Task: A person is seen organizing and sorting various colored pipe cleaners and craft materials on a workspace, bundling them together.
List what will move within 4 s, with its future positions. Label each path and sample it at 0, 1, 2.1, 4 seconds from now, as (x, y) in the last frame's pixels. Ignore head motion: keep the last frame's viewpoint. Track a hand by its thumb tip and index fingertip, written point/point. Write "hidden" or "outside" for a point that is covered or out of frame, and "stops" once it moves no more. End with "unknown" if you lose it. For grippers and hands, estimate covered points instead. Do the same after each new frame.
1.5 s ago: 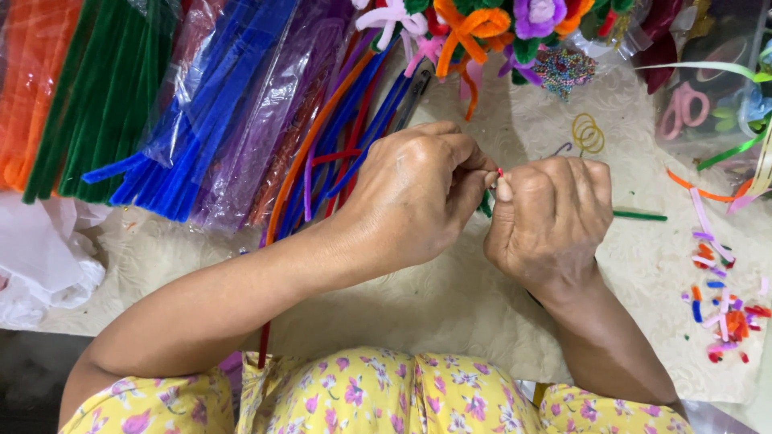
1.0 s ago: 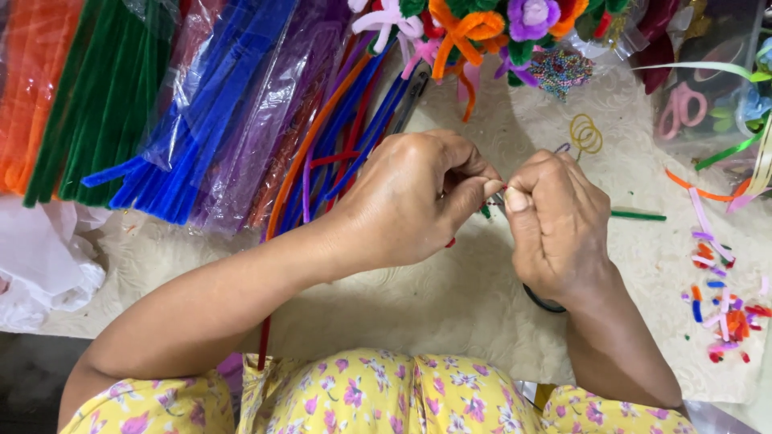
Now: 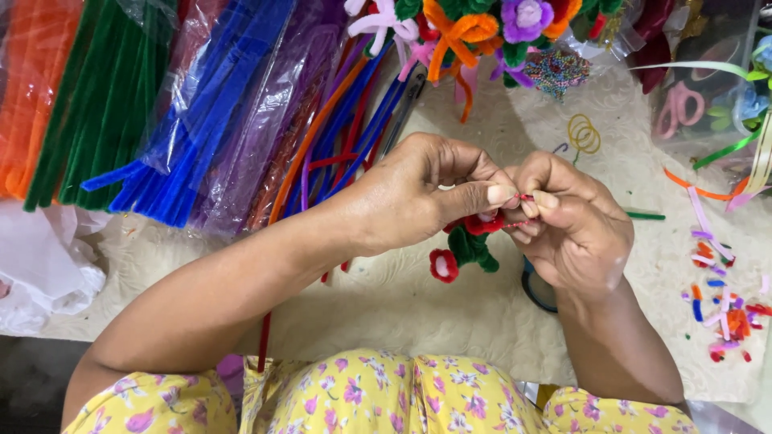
red and green pipe cleaner flower ornament: (468, 244) (471, 217) (683, 18) outside
left hand: (512, 192)/(519, 206) (514, 184)/(508, 184) outside (548, 176)/(553, 85)
right hand: (539, 198)/(529, 207) (520, 193)/(524, 196) outside outside

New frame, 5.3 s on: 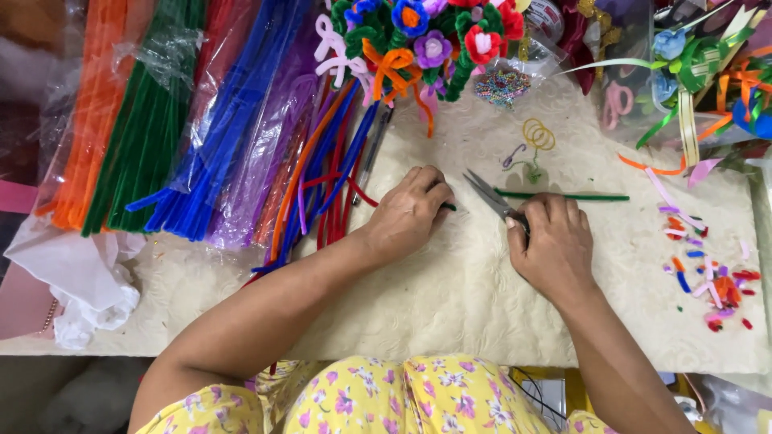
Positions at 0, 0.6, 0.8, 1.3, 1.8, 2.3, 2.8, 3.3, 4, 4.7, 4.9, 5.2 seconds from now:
blue-handled scissors: (511, 213) (512, 201) (520, 193) (505, 204) (518, 225) stops
single green pipe cleaner: (562, 197) (564, 177) (565, 169) (558, 175) stops
small green pipe cleaner scraps: (449, 206) (446, 204) (446, 205) (452, 199) (458, 199) (511, 174) (571, 147) stops
small bunch of red and blue pipe cleaners: hidden hidden hidden hidden hidden hidden (265, 278) (271, 261) (242, 301) (220, 126) (173, 102) (227, 164)
pile of loose mixed-color pipe cleaners: (326, 169) (326, 169) (326, 169) (326, 169) (326, 169) (326, 169) (319, 190) (323, 189) (312, 189) (320, 188) stops
left hand: (446, 213)/(447, 202) (444, 209)/(444, 201) (445, 212)/(446, 200) (449, 206)/(452, 195) (466, 208)/(471, 184) (322, 169)/(308, 148) (299, 300)/(252, 274) (262, 294)/(258, 261) (168, 403)/(177, 346) (241, 186)/(235, 149) (202, 188)/(186, 126) (252, 255)/(248, 206)
right hand: (512, 225)/(525, 212) (506, 211)/(519, 183) (520, 205)/(527, 181) (506, 217)/(508, 190) (475, 198)/(458, 192) (555, 151)/(563, 124) (354, 194)/(338, 174) (371, 213)/(365, 210) (324, 212)/(294, 188) (363, 224)/(339, 201) (366, 227)/(351, 198) (339, 221)/(315, 166)

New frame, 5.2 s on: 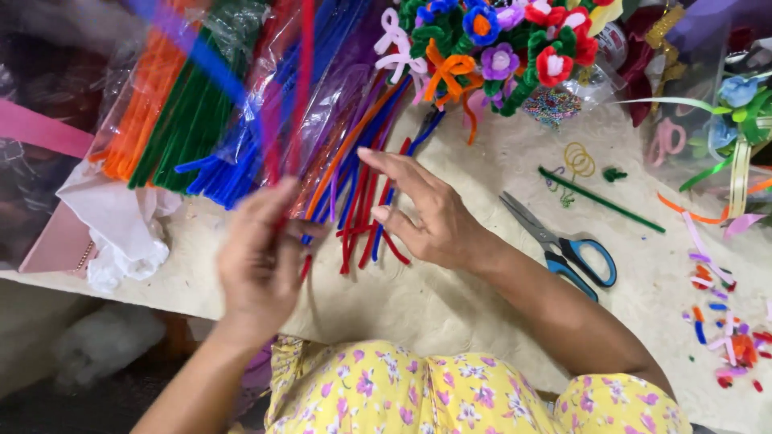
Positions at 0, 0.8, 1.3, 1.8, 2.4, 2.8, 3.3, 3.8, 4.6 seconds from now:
slim metal craft knife: (425, 129) (425, 129) (425, 129) (425, 129) (425, 129) (425, 129) (404, 178) (498, 190) (632, 219)
small bunch of red and blue pipe cleaners: (277, 139) (269, 131) (308, 169) (263, 160) (368, 65) hidden hidden hidden hidden
pile of loose mixed-color pipe cleaners: (359, 178) (355, 180) (353, 181) (351, 185) (358, 190) (366, 157) (360, 141) (356, 136) (349, 150)
left hand: (285, 230)/(291, 182) (262, 193)/(277, 150) (293, 234)/(301, 175) (258, 213)/(269, 172) (356, 81)/(370, 21) (379, 163)/(377, 152) (396, 191)/(399, 172) (362, 189)/(377, 159) (405, 213)/(417, 180)
right hand: (373, 211)/(360, 154) (369, 116)/(362, 96) (371, 125)/(374, 88) (371, 148)/(354, 136) (433, 165)/(411, 139) (412, 179)/(400, 171) (427, 164)/(422, 153) (514, 192)/(515, 187) (483, 202)/(486, 181)

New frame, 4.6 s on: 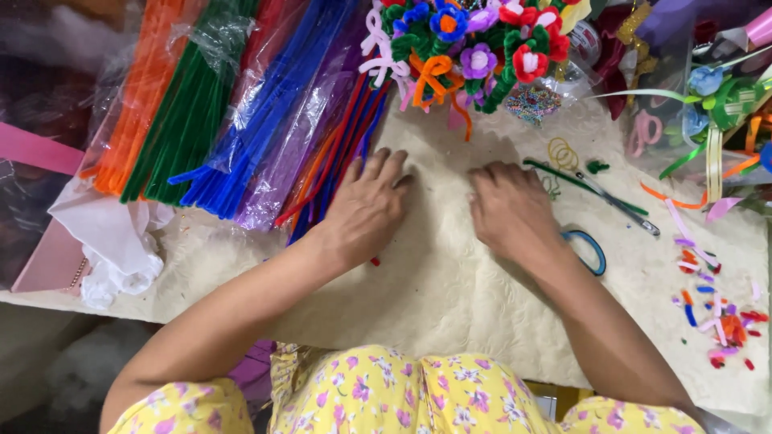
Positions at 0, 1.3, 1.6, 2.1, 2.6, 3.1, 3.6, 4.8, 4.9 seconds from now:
pile of loose mixed-color pipe cleaners: (339, 157) (308, 227) stops
pack of green pipe cleaners: (187, 102) (187, 102) (214, 45) (190, 89) (185, 85) (214, 84) (190, 81) (198, 27) (208, 12)
pack of red pipe cleaners: (259, 51) (259, 51) (259, 51) (259, 51) (259, 51) (259, 51) (259, 51) (260, 72) (254, 72)
pack of blue pipe cleaners: (259, 111) (259, 111) (259, 111) (259, 111) (259, 111) (259, 111) (259, 111) (290, 110) (291, 105)
left hand: (398, 215)/(407, 183) (185, 106)/(128, 38) (217, 107)/(191, 18) (173, 57)/(171, 3) (168, 16)/outside (213, 110)/(212, 115) (224, 97)/(207, 79) (265, 93)/(222, 61) (252, 82)/(227, 59)
right hand: (473, 200)/(474, 180) (473, 193)/(463, 182) (384, 213)/(382, 210) (294, 175)/(283, 129) (175, 134)/(178, 131) (238, 111)/(228, 102) (203, 144)/(199, 134) (290, 157)/(280, 128) (289, 158)/(282, 129)

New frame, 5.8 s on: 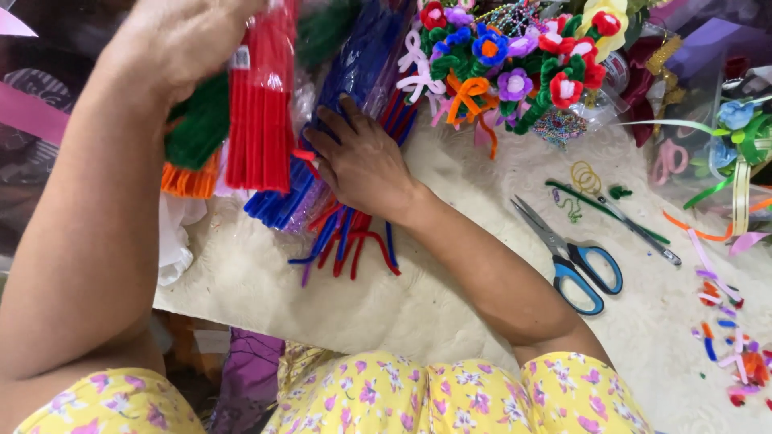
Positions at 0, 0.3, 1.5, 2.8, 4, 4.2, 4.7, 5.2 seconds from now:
pack of red pipe cleaners: (262, 90) (292, 98) (303, 102) (293, 63) stops
pack of blue pipe cleaners: (344, 90) (355, 73) (360, 83) stops
bunch of light pink pipe cleaners: hidden (244, 116) (258, 100) (222, 132) (218, 137) (220, 156) (220, 141) (215, 137)
left hand: (253, 5)/(246, 20) (246, 31)/(249, 55) (249, 151)/(216, 127) (214, 134)/(194, 106) (247, 135)/(241, 118) (271, 120)/(260, 106) (259, 111)/(255, 86) (238, 130)/(216, 122)
right hand: (312, 160)/(307, 133) (325, 158)/(316, 129) (344, 180)/(288, 139) (256, 136)/(218, 102) (228, 131)/(222, 121) (232, 140)/(224, 134) (215, 127)/(230, 121) (240, 117)/(237, 110)

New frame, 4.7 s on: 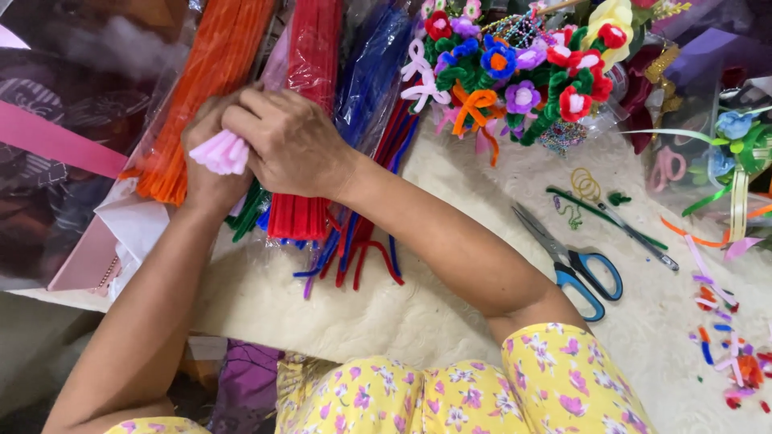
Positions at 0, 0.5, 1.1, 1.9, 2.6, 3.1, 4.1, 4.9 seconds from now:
bunch of light pink pipe cleaners: (223, 151) (216, 147) (236, 106) (221, 174) (346, 286) (528, 275) (537, 271) (537, 271)
looped light pink pipe cleaner: hidden hidden hidden hidden (286, 145) (233, 72) (448, 303) (473, 313)
left hand: (262, 119)/(258, 93) (241, 138)/(219, 130) (185, 144)/(197, 115) (286, 108)/(300, 83) (292, 113)/(291, 74) (251, 93)/(250, 90) (412, 297)/(413, 293) (449, 298)/(437, 307)
right hand: (220, 137)/(234, 130) (243, 126)/(241, 119) (235, 108)/(246, 108) (248, 155)/(239, 159) (337, 396)/(334, 376) (517, 331)/(519, 316) (452, 310)/(447, 289) (496, 301)/(493, 304)

